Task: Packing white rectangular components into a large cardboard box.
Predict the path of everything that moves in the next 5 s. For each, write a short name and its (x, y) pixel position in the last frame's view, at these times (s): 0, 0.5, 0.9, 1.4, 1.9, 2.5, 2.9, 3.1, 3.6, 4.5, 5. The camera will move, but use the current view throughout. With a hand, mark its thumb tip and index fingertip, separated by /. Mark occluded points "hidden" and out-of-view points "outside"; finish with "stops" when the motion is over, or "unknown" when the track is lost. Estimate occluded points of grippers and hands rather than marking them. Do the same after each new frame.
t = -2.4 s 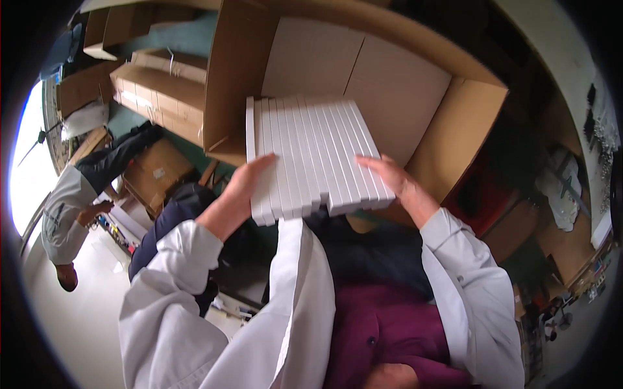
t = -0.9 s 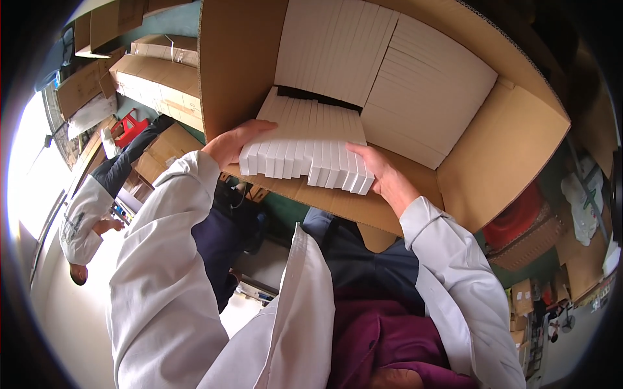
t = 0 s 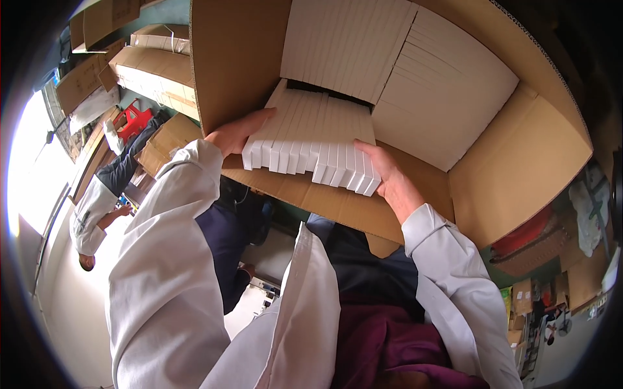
stack of slim white rectangular boxes: (313, 139) (313, 127) (313, 121) (320, 117) (321, 115) (321, 105) (318, 104) (320, 105) (319, 104) (323, 100) (323, 100)
left hand: (275, 110)/(276, 119) (277, 89)/(275, 85) (279, 104)/(267, 104) (286, 101)/(269, 104) (279, 97)/(271, 102) (270, 100)/(266, 102) (268, 110)/(268, 105) (268, 112)/(267, 102) (265, 107)/(266, 97) (272, 109)/(267, 102) (282, 94)/(281, 91)
right hand: (355, 140)/(345, 149) (353, 130)/(342, 138) (344, 121)/(338, 128) (349, 118)/(352, 126) (349, 121)/(352, 133) (347, 120)/(349, 129) (348, 115)/(352, 124) (348, 115)/(352, 124) (349, 114)/(353, 121) (354, 113)/(362, 127) (351, 113)/(358, 128)

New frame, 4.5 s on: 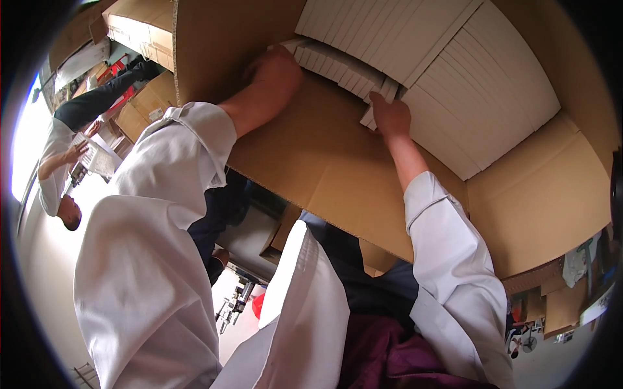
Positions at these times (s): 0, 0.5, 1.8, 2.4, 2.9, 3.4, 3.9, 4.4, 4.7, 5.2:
stack of slim white rectangular boxes: (341, 71) (341, 71) (343, 71) (341, 71) (329, 66) (335, 68) (311, 68) (354, 66) (352, 71) (336, 68)
left hand: (276, 72)/(272, 63) (291, 57)/(290, 53) (312, 61)/(303, 63) (318, 50)/(319, 61) (377, 82)/(369, 86) (387, 82)/(383, 94) (369, 82)/(366, 82) (303, 47)/(309, 37) (321, 51)/(314, 37) (290, 40)/(305, 36)
right hand: (374, 93)/(379, 112) (371, 92)/(375, 112) (377, 98)/(379, 105) (373, 100)/(380, 97) (367, 98)/(370, 98) (371, 98)/(378, 92) (362, 94)/(370, 92) (378, 87)/(385, 88) (382, 83)/(384, 87) (385, 78)/(380, 89)

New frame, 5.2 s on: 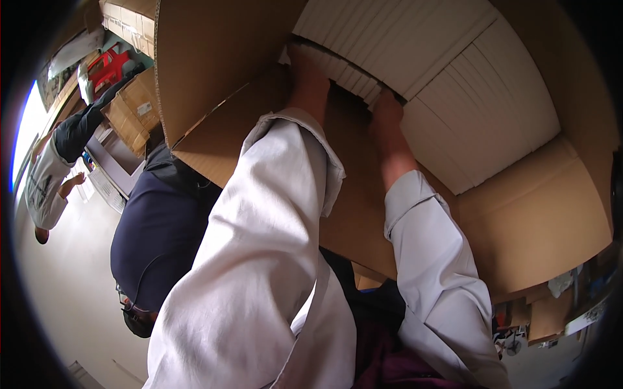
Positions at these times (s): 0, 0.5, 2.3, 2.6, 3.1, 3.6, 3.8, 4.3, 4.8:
right hand: (388, 87)/(382, 97) (384, 87)/(379, 99) (369, 100)/(376, 111) (369, 102)/(379, 111) (368, 103)/(376, 111) (368, 103)/(376, 106) (368, 104)/(376, 105) (372, 105)/(378, 109) (369, 107)/(375, 113)

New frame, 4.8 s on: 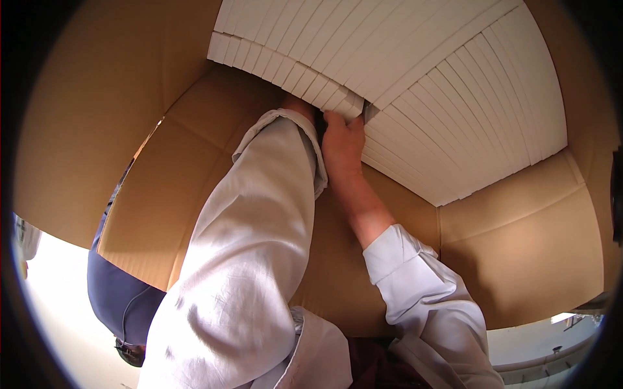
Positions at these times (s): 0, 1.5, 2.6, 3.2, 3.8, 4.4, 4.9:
stack of slim white rectangular boxes: (289, 74) (294, 76) (292, 65) (298, 59) (289, 56) stops
right hand: (329, 112)/(338, 115) (337, 109)/(348, 103) (328, 114)/(341, 117) (336, 110)/(347, 106) (327, 112)/(339, 109) (334, 122)/(346, 119) (349, 140)/(352, 143)

